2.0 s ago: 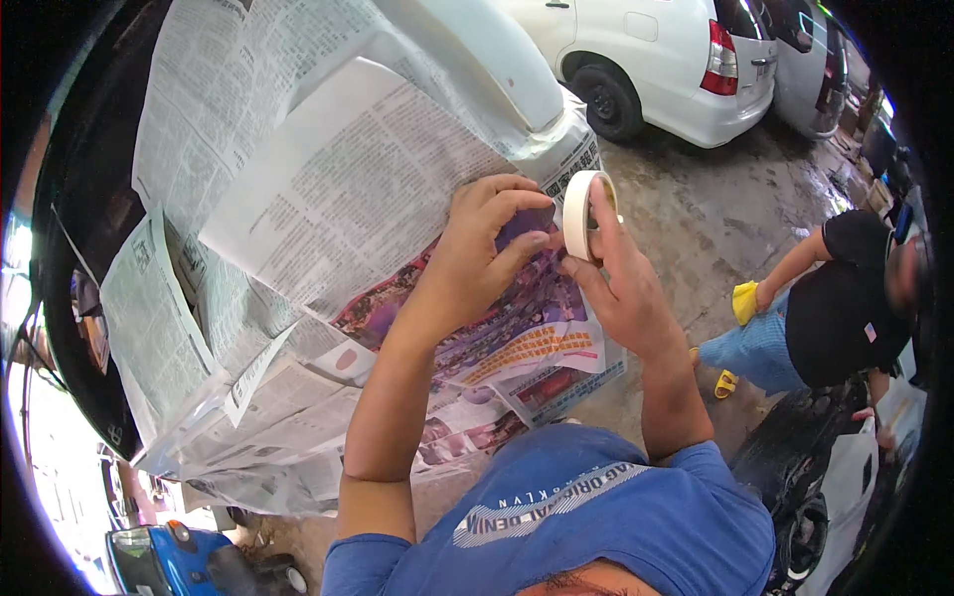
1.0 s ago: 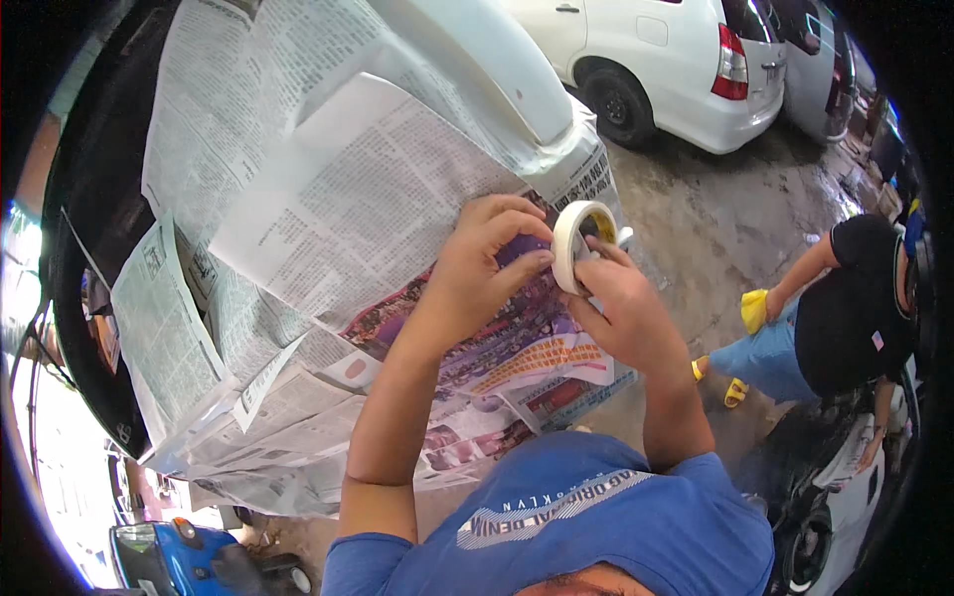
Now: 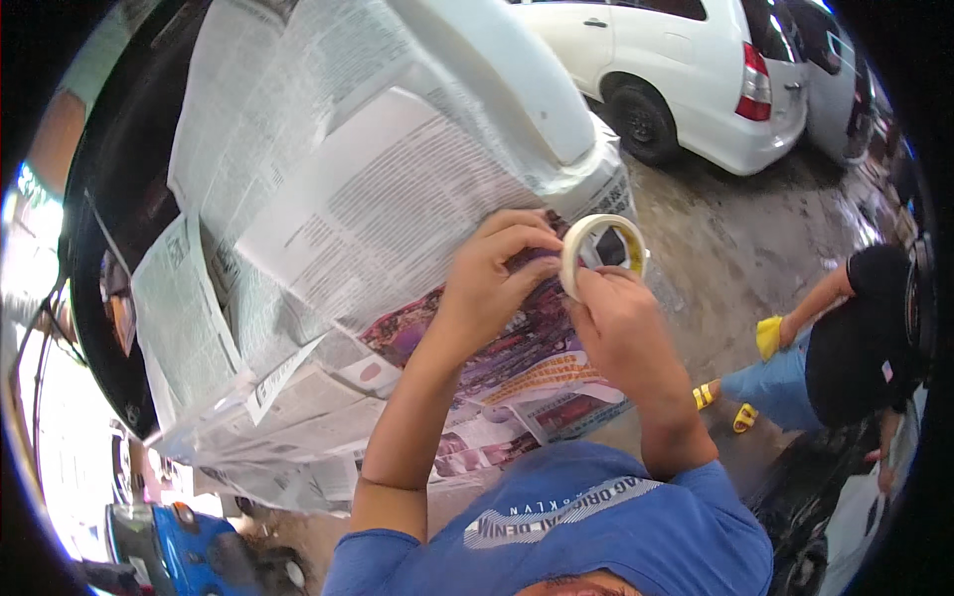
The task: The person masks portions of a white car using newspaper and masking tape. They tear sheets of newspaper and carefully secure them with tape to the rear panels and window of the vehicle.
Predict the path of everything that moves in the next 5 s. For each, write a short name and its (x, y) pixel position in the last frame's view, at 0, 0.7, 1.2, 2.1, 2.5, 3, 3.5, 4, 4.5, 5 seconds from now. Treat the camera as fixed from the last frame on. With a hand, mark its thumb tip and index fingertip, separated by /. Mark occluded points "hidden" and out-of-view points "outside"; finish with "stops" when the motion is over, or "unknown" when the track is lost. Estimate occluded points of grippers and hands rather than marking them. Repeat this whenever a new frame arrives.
roll of masking tape: (602, 256) (616, 250) (629, 226) (629, 186) (680, 149) (674, 365) (617, 538) outside outside outside
left hand: (558, 267)/(559, 247) (571, 272)/(562, 265) (581, 253)/(572, 244) (544, 257)/(544, 196) (589, 240)/(583, 211) unknown
right hand: (580, 302)/(579, 291) (608, 287)/(608, 272) (618, 256)/(620, 220) (575, 219)/(588, 208) (625, 174)/(650, 165) (613, 395)/(626, 373) (578, 563)/(586, 561) (550, 582)/(555, 582) outside outside

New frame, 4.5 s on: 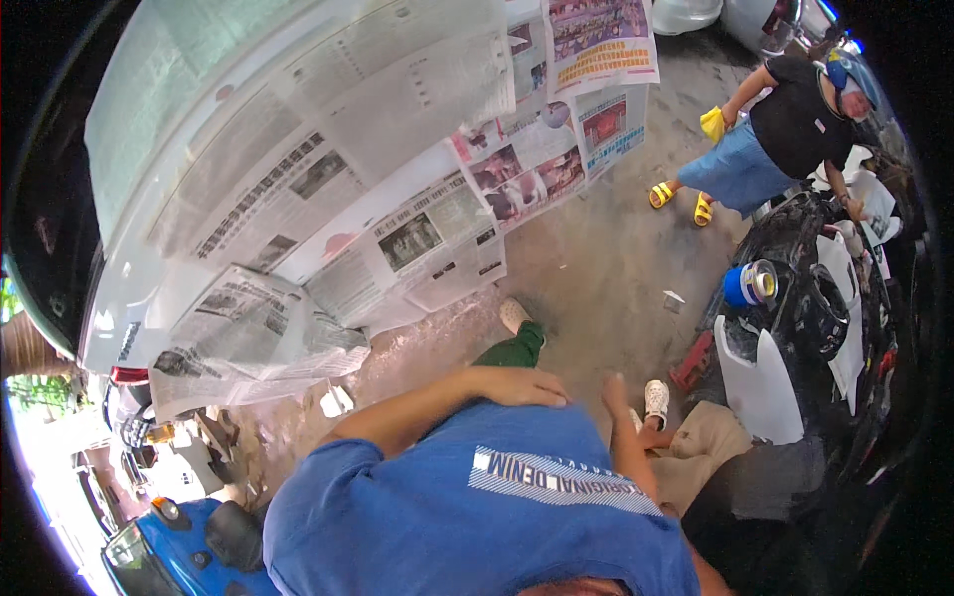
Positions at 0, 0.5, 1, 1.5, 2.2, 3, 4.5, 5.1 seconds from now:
roll of masking tape: (634, 420) (554, 408) (431, 381) (366, 414) (393, 427) (560, 411) (769, 290) (838, 339)
left hand: (557, 404)/(565, 402) (495, 444)/(498, 434) (380, 428)/(386, 411) (348, 431)/(351, 415) (372, 434)/(373, 426) (532, 419)/(549, 405) (731, 264)/(730, 260) (609, 284)/(599, 284)
right hand: (601, 385)/(604, 384) (613, 487)/(613, 480) (435, 404)/(435, 392) (363, 429)/(365, 415) (380, 448)/(386, 424) (536, 421)/(550, 397) (766, 293)/(775, 289) (832, 312)/(835, 321)

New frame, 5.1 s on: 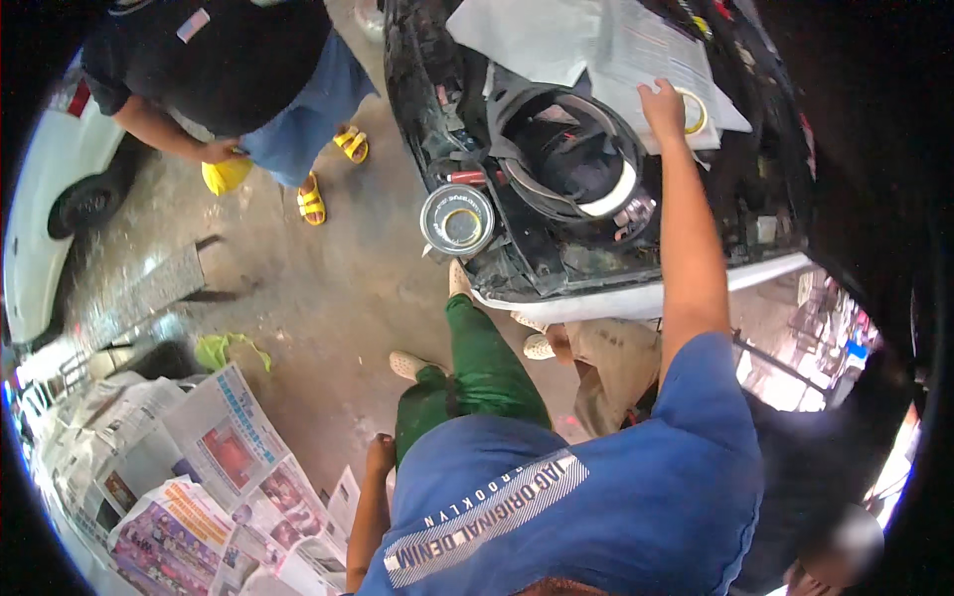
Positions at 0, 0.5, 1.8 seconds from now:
roll of masking tape: (687, 112) (659, 76) (480, 572)
grey newspaper sheet: (653, 72) (654, 57) (229, 414)
left hand: (390, 436)/(387, 436) (413, 439)/(415, 441) (348, 445)/(338, 433)
right hand: (640, 85)/(656, 82) (622, 74)/(632, 73) (421, 534)/(427, 513)

